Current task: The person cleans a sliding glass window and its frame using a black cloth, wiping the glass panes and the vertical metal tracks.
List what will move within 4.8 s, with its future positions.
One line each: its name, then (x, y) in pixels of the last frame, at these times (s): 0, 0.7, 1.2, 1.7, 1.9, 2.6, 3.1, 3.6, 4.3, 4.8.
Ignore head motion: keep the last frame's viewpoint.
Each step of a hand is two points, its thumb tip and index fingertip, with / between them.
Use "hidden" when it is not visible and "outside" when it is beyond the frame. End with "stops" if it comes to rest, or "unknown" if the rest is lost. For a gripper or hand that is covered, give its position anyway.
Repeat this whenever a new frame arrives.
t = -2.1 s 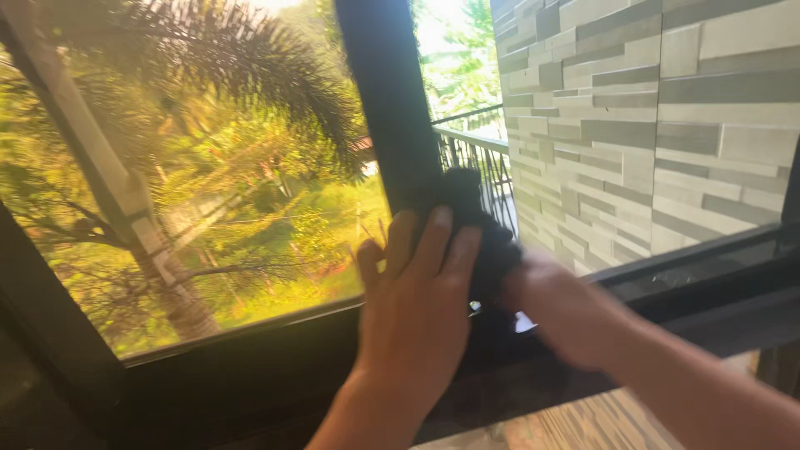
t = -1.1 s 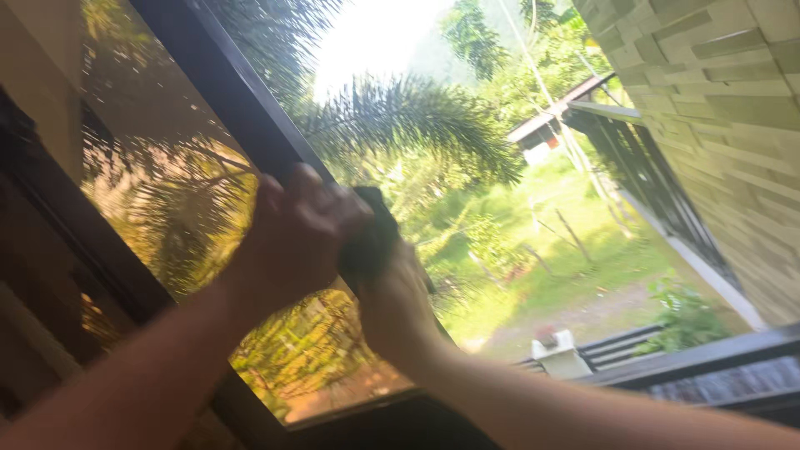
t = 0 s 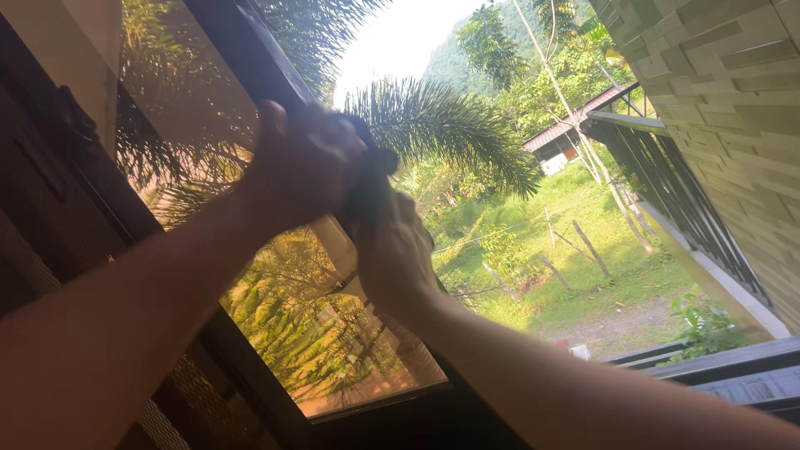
black cloth: (365, 172) (321, 98) (275, 18) (353, 94) (352, 60) outside outside (388, 32) (511, 249) (407, 93)
left hand: (363, 171)/(348, 143) (314, 83)/(329, 60) (274, 3)/outside (332, 77)/(292, 18) (344, 35)/outside outside outside (409, 11)/outside (521, 244)/(460, 207) unknown
right hand: (362, 215)/(364, 173) (333, 159)/(320, 107) (323, 130)/(306, 75) (356, 149)/(355, 83) (359, 111)/(361, 42) (343, 1)/outside outside (419, 134)/(400, 84) (546, 327)/(543, 277) (402, 119)/(401, 90)

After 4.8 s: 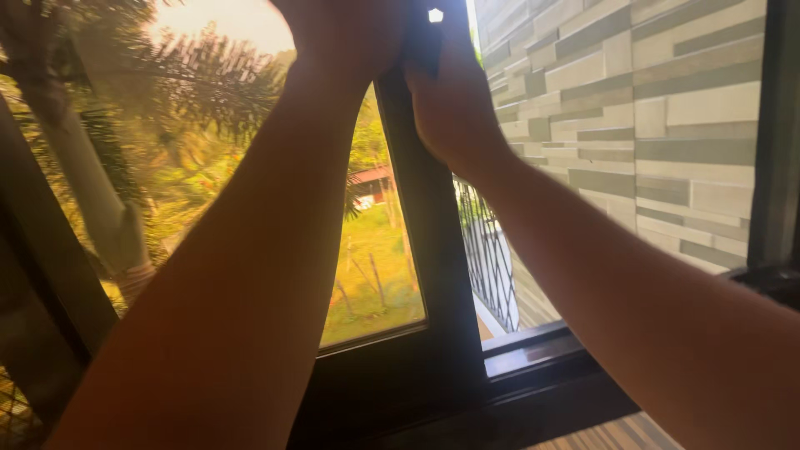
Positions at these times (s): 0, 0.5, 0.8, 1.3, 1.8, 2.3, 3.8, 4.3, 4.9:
black cloth: (425, 31) (377, 269) (353, 153) (328, 109) (275, 336) (209, 221) (316, 85) (423, 267) (325, 379)
right hand: (410, 56)/(416, 26) (432, 346)/(420, 299) (376, 207)/(368, 148) (355, 175)/(329, 112) (336, 413)/(284, 368) (276, 371)/(234, 312) (291, 213)/(285, 121) (414, 407)/(412, 344) outside/(362, 447)

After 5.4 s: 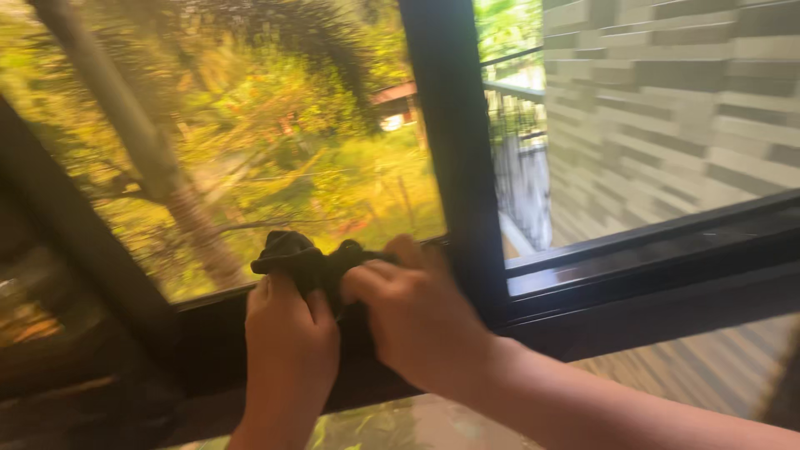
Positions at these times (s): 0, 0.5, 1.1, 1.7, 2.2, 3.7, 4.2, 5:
black cloth: (328, 269) outside outside outside outside outside outside outside
left hand: (315, 285)/(301, 266) (759, 253)/(758, 205) (756, 80)/(715, 65) outside outside outside outside outside
right hand: (378, 311)/(356, 298) outside outside outside outside outside outside outside

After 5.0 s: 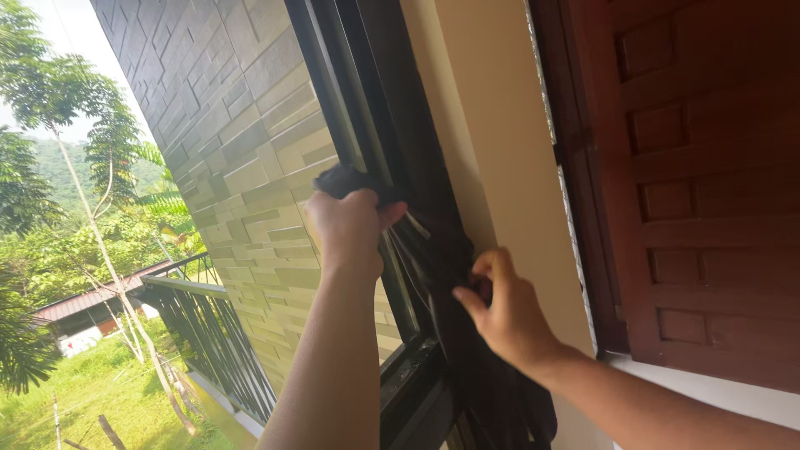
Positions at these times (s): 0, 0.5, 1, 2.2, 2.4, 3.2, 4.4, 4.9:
black cloth: (444, 281) (476, 280) (419, 216) (354, 54) (344, 57) outside outside outside
left hand: (368, 195)/(350, 178) (448, 264)/(382, 204) (410, 239)/(383, 208) (362, 107)/(317, 57) (354, 88)/(304, 45) outside outside outside
right hand: (456, 292)/(474, 259) (461, 152)/(441, 144) (440, 230)/(452, 192) (367, 84)/(391, 6) (373, 83)/(384, 4) outside outside outside

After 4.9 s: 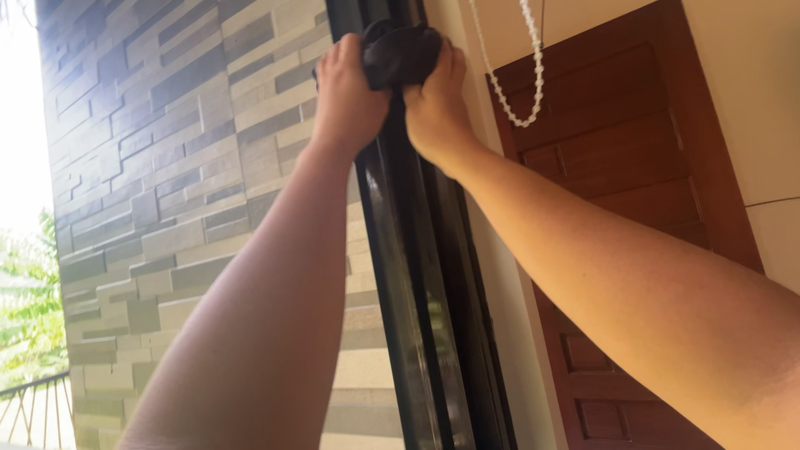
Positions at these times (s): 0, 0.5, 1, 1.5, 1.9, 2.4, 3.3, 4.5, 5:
black cloth: (394, 56) (403, 96) (397, 152) (378, 173) (377, 173) (379, 178) (377, 169) (383, 177) (377, 171)
left hand: (381, 93)/(362, 48) (394, 118)/(392, 89) (348, 100)/(335, 81) (343, 67)/(333, 63) (338, 58)/(335, 53) (348, 67)/(343, 64) (331, 69)/(336, 56) (345, 53)/(345, 46) (336, 61)/(329, 48)
right hand: (411, 82)/(436, 33) (426, 110)/(441, 69) (428, 141)/(417, 98) (405, 157)/(385, 122) (403, 160)/(385, 121) (401, 164)/(383, 124) (404, 160)/(388, 119) (406, 163)/(392, 124) (411, 169)/(394, 130)

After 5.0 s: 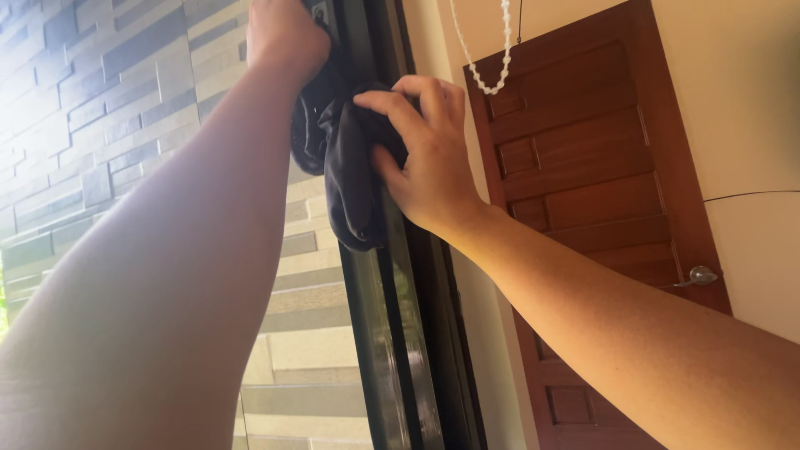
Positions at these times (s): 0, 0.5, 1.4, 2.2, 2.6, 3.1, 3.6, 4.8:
black cloth: (344, 153) (343, 152) (350, 164) (327, 167) (329, 170) (326, 171) (330, 161) (339, 154)
left hand: (303, 35)/(296, 22) (302, 32)/(299, 23) (309, 48)/(303, 35) (283, 58)/(319, 33) (269, 66)/(317, 15) (282, 61)/(308, 30) (309, 21)/(305, 26) (304, 37)/(299, 29)
right hand: (377, 149)/(358, 104) (377, 147)/(357, 105) (380, 158)/(359, 115) (367, 152)/(347, 108) (368, 152)/(346, 109) (368, 157)/(347, 115) (364, 159)/(343, 117) (368, 145)/(348, 100)

